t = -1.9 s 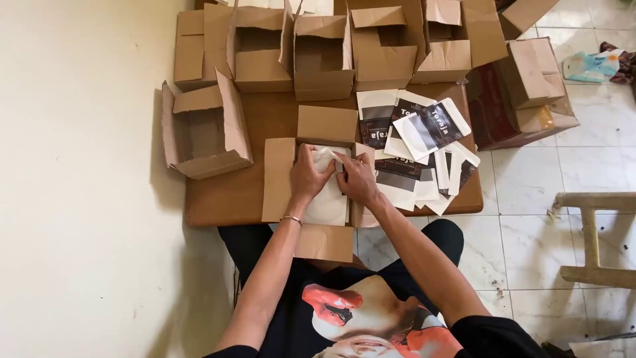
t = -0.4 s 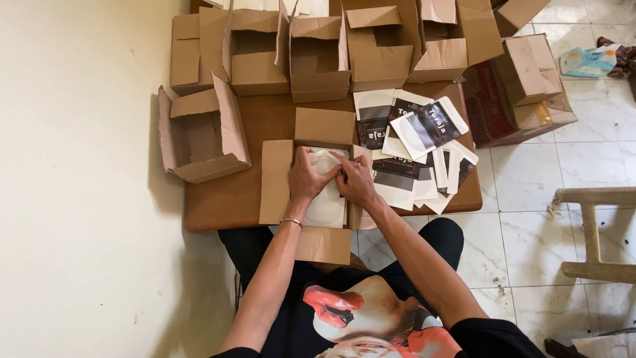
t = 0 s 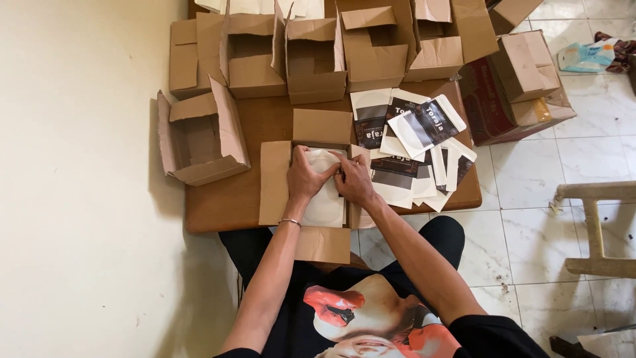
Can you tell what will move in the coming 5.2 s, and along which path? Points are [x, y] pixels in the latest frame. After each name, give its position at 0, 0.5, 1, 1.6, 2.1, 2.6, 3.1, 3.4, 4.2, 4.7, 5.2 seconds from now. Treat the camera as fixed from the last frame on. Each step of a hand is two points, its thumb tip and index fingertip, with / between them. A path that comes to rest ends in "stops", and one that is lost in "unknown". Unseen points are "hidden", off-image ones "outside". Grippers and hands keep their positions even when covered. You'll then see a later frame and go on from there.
left hand: [342, 166]/[309, 151] [315, 157]/[307, 147] [302, 160]/[300, 152] [301, 161]/[306, 157] [303, 162]/[305, 162] [304, 160]/[306, 160] [301, 161]/[304, 160] [308, 158]/[305, 158] [304, 160]/[304, 159] [305, 160]/[306, 160] [311, 161]/[306, 161]
right hand: [339, 173]/[329, 151] [342, 164]/[340, 157] [345, 163]/[339, 153] [347, 160]/[340, 154] [345, 160]/[339, 150] stops

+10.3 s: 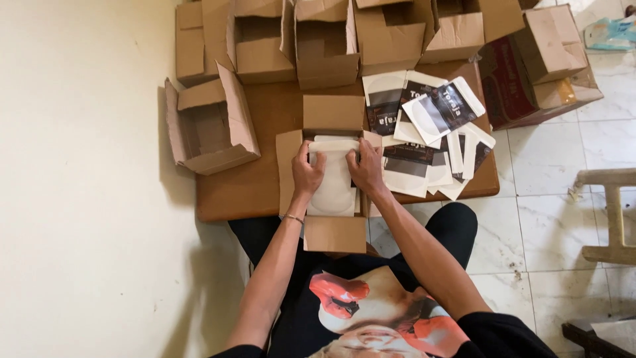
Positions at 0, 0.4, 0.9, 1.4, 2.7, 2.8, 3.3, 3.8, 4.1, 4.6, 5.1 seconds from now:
right hand: [353, 150]/[355, 151] [339, 152]/[353, 147] [345, 151]/[351, 144] [338, 153]/[351, 146] [336, 155]/[351, 147] [338, 154]/[351, 146] [337, 155]/[351, 146] [350, 154]/[351, 147] [340, 153]/[351, 146] [346, 152]/[352, 143] [347, 153]/[348, 131]

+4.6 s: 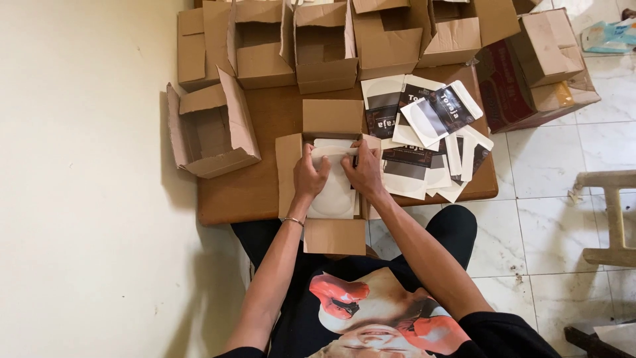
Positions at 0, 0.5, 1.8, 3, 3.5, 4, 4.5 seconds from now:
left hand: [329, 160]/[319, 155] [313, 154]/[315, 156] [305, 163]/[308, 153] [319, 159]/[318, 148] [312, 158]/[312, 140] [311, 166]/[315, 148] [311, 166]/[315, 148]
right hand: [347, 158]/[353, 149] [349, 159]/[349, 136] [348, 162]/[352, 140] [357, 154]/[357, 144] [360, 151]/[355, 155] stops

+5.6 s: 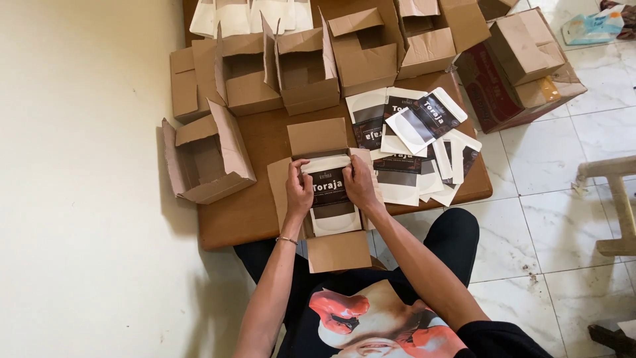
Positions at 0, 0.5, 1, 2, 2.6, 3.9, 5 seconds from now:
right hand: [349, 165]/[347, 166] [340, 165]/[345, 165] [350, 163]/[347, 165] [344, 166]/[346, 165] [345, 166]/[348, 165] [335, 166]/[344, 166] [345, 166]/[346, 163]

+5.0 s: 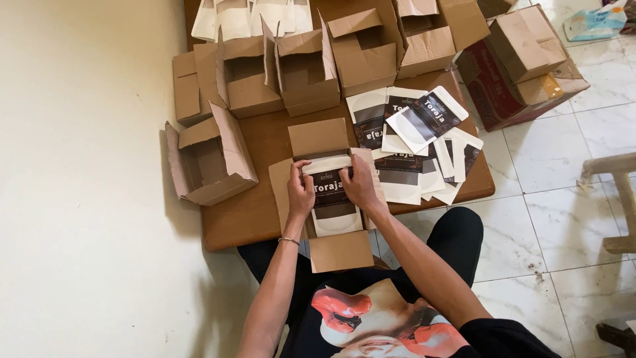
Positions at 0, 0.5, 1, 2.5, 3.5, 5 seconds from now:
white Toraja pouch with dark label: [332, 195] [333, 194] [332, 195] [326, 194] [319, 189] [328, 186]
left hand: [305, 178]/[309, 165] [305, 176]/[309, 165] [306, 176]/[311, 165] [301, 174]/[307, 159] [292, 167]/[300, 155] [305, 165]/[310, 153]
right hand: [346, 167]/[347, 164] [348, 167]/[347, 162] [337, 166]/[346, 164] [324, 163]/[340, 161] [331, 157]/[339, 155] [337, 155]/[344, 155]

